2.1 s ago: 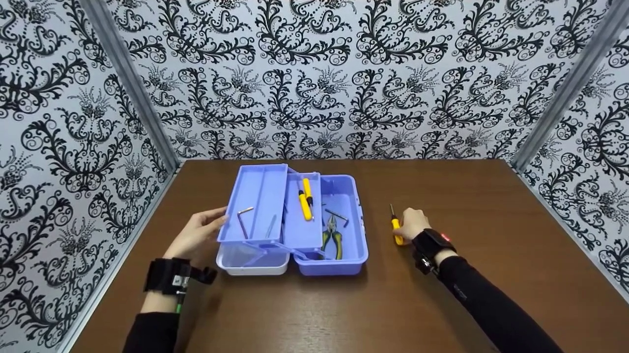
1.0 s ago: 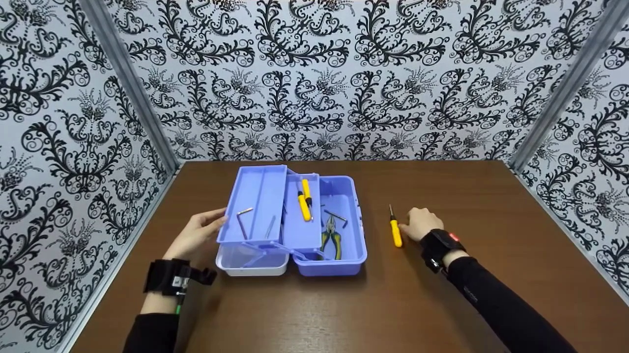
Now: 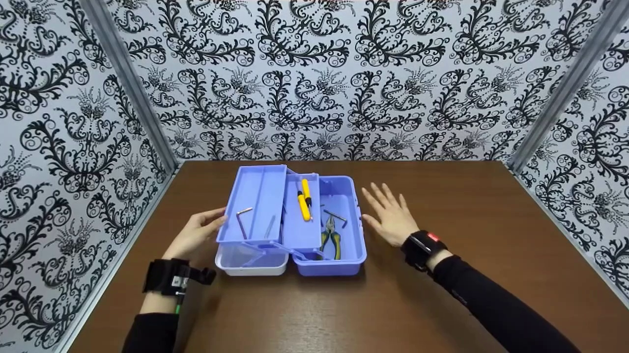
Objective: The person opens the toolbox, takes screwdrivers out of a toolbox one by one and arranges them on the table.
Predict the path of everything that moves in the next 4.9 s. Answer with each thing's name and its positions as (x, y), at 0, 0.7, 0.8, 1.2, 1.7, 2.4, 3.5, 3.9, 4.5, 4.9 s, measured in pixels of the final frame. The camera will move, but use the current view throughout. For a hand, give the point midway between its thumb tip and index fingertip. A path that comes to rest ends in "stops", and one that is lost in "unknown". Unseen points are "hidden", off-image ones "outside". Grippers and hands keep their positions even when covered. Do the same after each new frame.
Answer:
yellow-handled screwdriver: (303, 203) (303, 203) (303, 203) (303, 203) (300, 196) (300, 198) (300, 197) (306, 195) (332, 187) (357, 189)
right hand: (366, 204) (319, 208) (313, 208) (298, 209) (298, 208) (302, 214) (305, 201) (313, 196) (341, 202) (361, 203)

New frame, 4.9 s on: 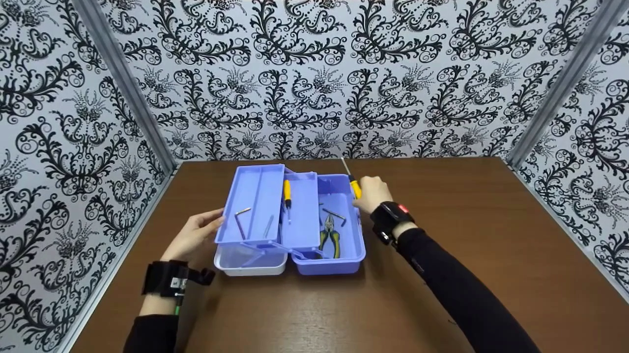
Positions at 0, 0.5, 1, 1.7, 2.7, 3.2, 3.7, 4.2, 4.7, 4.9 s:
yellow-handled screwdriver: (355, 187) (381, 193) (408, 216) (407, 226) stops
right hand: (360, 201) (387, 208) (411, 227) (412, 238) (411, 239) (408, 223) (391, 210) (361, 209) (324, 206) (312, 206)

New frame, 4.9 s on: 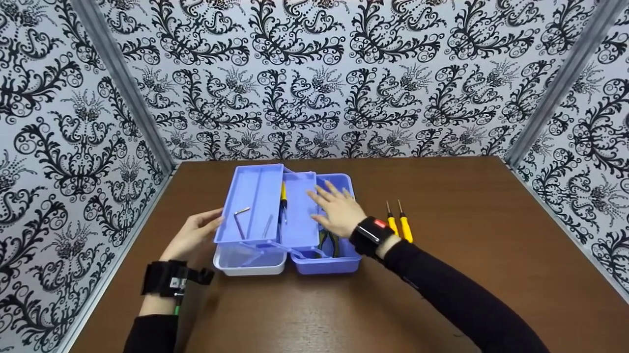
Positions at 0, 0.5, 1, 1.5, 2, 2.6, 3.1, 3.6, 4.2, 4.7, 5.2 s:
yellow-handled screwdriver: (284, 196) (284, 196) (284, 196) (283, 194) (288, 199) (289, 208) (299, 211) (305, 208) (315, 206) (333, 199) (355, 200)
right hand: (311, 206) (292, 209) (290, 207) (290, 207) (291, 211) (293, 213) (301, 207) (307, 208) (316, 211) (332, 202) (356, 199)

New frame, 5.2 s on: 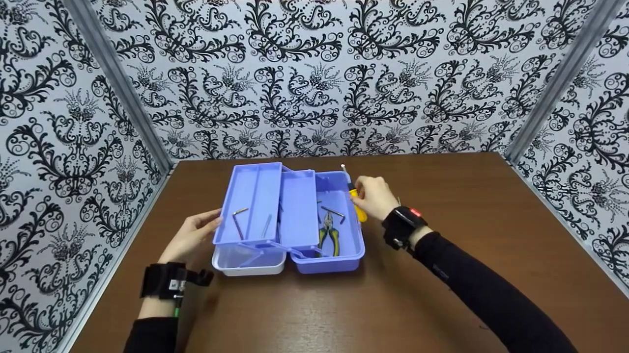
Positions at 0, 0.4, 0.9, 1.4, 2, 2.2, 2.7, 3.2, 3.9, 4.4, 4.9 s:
yellow-handled screwdriver: (355, 198) (377, 201) (404, 203) (422, 217) (419, 223) stops
left hand: (226, 217) (225, 217) (226, 217) (225, 217) (225, 217) (225, 216) (225, 217) (225, 217) (225, 217) (223, 213) (226, 237)
right hand: (355, 197) (379, 200) (407, 206) (424, 217) (420, 222) (418, 223) (418, 223) (414, 201) (370, 216) (355, 229) (356, 229)

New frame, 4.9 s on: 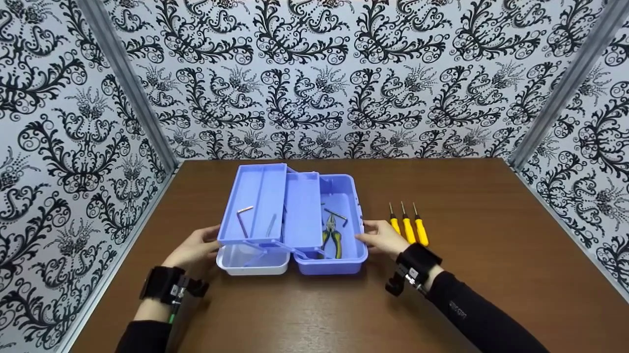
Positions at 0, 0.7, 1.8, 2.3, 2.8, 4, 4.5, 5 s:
left hand: (229, 236) (230, 246) (232, 229) (231, 234) (230, 242) (231, 244) (223, 215) (230, 219)
right hand: (358, 232) (360, 232) (361, 234) (361, 234) (359, 233) (358, 231) (357, 222) (323, 213)

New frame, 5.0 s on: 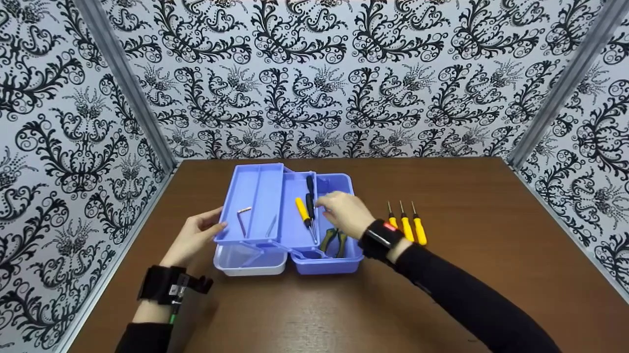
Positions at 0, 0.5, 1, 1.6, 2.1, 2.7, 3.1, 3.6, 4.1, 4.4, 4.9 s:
yellow-handled screwdriver: (305, 216) (304, 216) (301, 214) (297, 209) (301, 203) (319, 197) (350, 196) (386, 196) (419, 208) (429, 217) (431, 225)
right hand: (321, 212) (303, 216) (304, 222) (301, 222) (301, 211) (323, 202) (350, 200) (388, 200) (421, 209) (428, 214) (430, 222)

